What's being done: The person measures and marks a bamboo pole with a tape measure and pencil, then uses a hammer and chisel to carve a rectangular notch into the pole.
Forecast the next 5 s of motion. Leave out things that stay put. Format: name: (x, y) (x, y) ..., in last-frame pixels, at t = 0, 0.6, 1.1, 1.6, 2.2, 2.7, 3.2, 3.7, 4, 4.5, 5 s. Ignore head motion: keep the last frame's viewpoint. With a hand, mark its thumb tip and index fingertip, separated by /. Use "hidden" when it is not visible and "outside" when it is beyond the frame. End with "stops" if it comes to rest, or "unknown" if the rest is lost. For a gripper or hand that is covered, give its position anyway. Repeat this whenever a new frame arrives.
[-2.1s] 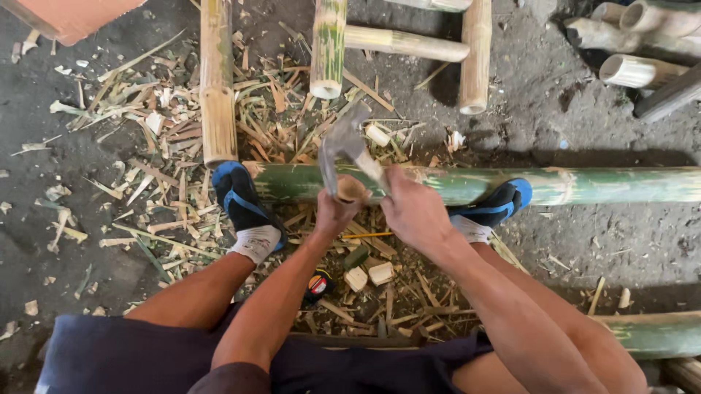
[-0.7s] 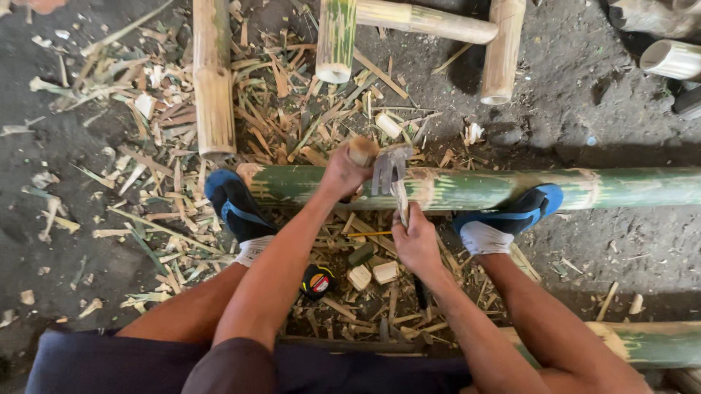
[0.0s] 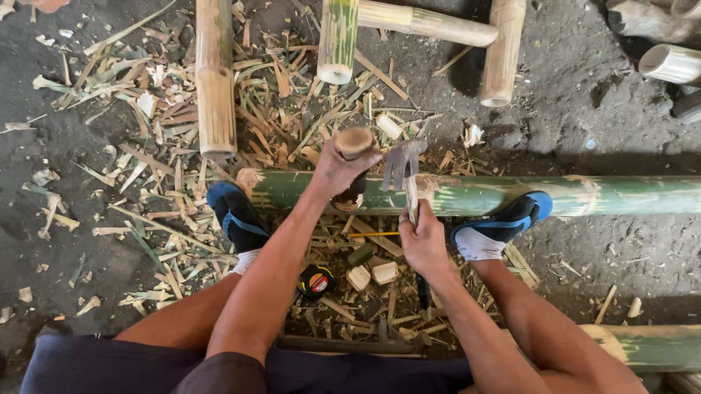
claw hammer: (410, 188) (422, 167) (384, 160) (384, 171) (418, 198) (402, 197) (391, 198) (389, 168) (348, 160) (346, 168) (372, 141)
wooden-handled chisel: (352, 156) (348, 179) (351, 185) (347, 201) (346, 200) (342, 205) (318, 163) (334, 158) (330, 180) (327, 188) (335, 174)
left hand: (379, 160)/(372, 142) (373, 181)/(367, 171) (362, 186)/(360, 176) (360, 198)/(356, 186) (357, 206)/(357, 188) (358, 205)/(359, 184) (333, 148)/(310, 133) (358, 161)/(344, 143) (353, 168)/(343, 157) (354, 175)/(348, 168) (351, 172)/(342, 165)
right hand: (405, 217)/(406, 214) (423, 205)/(425, 191) (409, 208)/(416, 195) (408, 220)/(412, 206) (417, 228)/(425, 218) (409, 232)/(418, 213) (401, 232)/(407, 215) (402, 197)/(406, 181) (380, 185)/(382, 175) (379, 191)/(381, 178) (408, 181)/(413, 163)

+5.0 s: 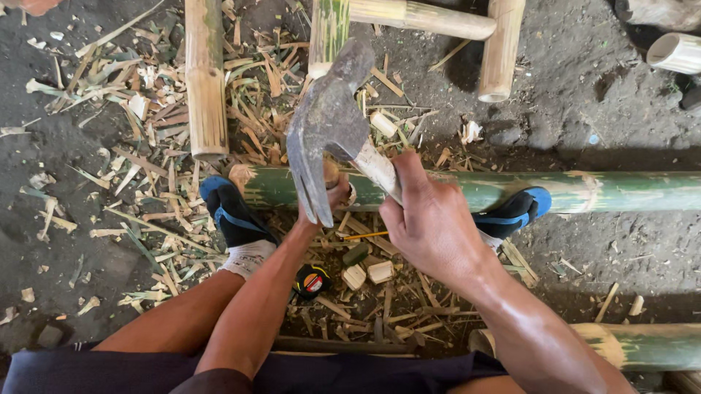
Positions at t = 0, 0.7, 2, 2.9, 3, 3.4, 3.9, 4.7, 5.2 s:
claw hammer: (359, 155) (351, 177) (384, 166) (389, 203) (399, 209) (371, 241) (407, 255) (393, 292) (372, 268)
wooden-handled chisel: (331, 181) (334, 197) (328, 183) (321, 184) (314, 186) (340, 219) (353, 215) (350, 235) (342, 225)
left hand: (346, 179)/(338, 172) (354, 194)/(341, 171) (359, 190)/(351, 171) (337, 179)/(331, 175) (337, 185)/(330, 178) (357, 225)/(352, 202) (362, 234)/(379, 228) (358, 254)/(370, 242) (354, 250)/(360, 233)
right hand: (396, 196)/(401, 178) (375, 215)/(379, 201) (397, 211)/(403, 199) (399, 237)/(406, 226) (407, 234)/(414, 221) (393, 260)/(390, 244) (406, 266)/(412, 257) (388, 296)/(399, 288) (379, 289)/(390, 283)

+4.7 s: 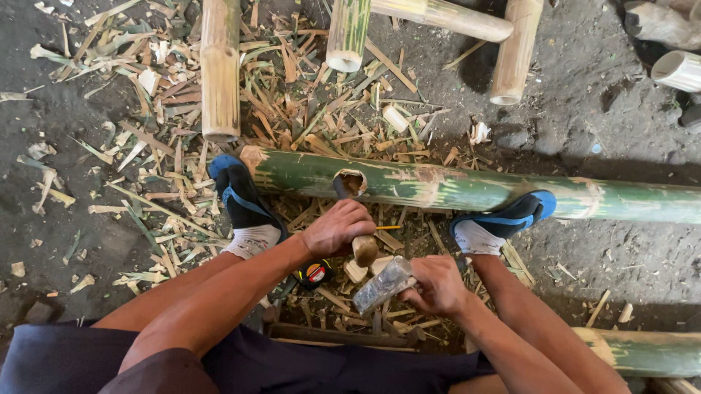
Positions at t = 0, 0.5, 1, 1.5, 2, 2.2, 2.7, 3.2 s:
claw hammer: (396, 280) (375, 257) (378, 321) (372, 261) (369, 250) (364, 299) (360, 238) (356, 221)
wooden-handled chisel: (355, 223) (347, 212) (340, 217) (340, 209) (344, 212) (341, 217) (345, 202) (339, 193)
left hand: (361, 243)/(374, 230) (358, 238)/(366, 221) (347, 236)/(351, 215) (341, 247)/(359, 233) (341, 233)/(356, 218) (336, 237)/(352, 214) (345, 230)/(355, 212) (345, 225)/(351, 196)
right hand: (392, 284)/(402, 277) (382, 278)/(393, 272) (376, 290)/(384, 283) (377, 274)/(387, 264) (371, 267)/(389, 261) (367, 288)/(379, 274) (363, 256)/(375, 248) (359, 245)/(371, 241)

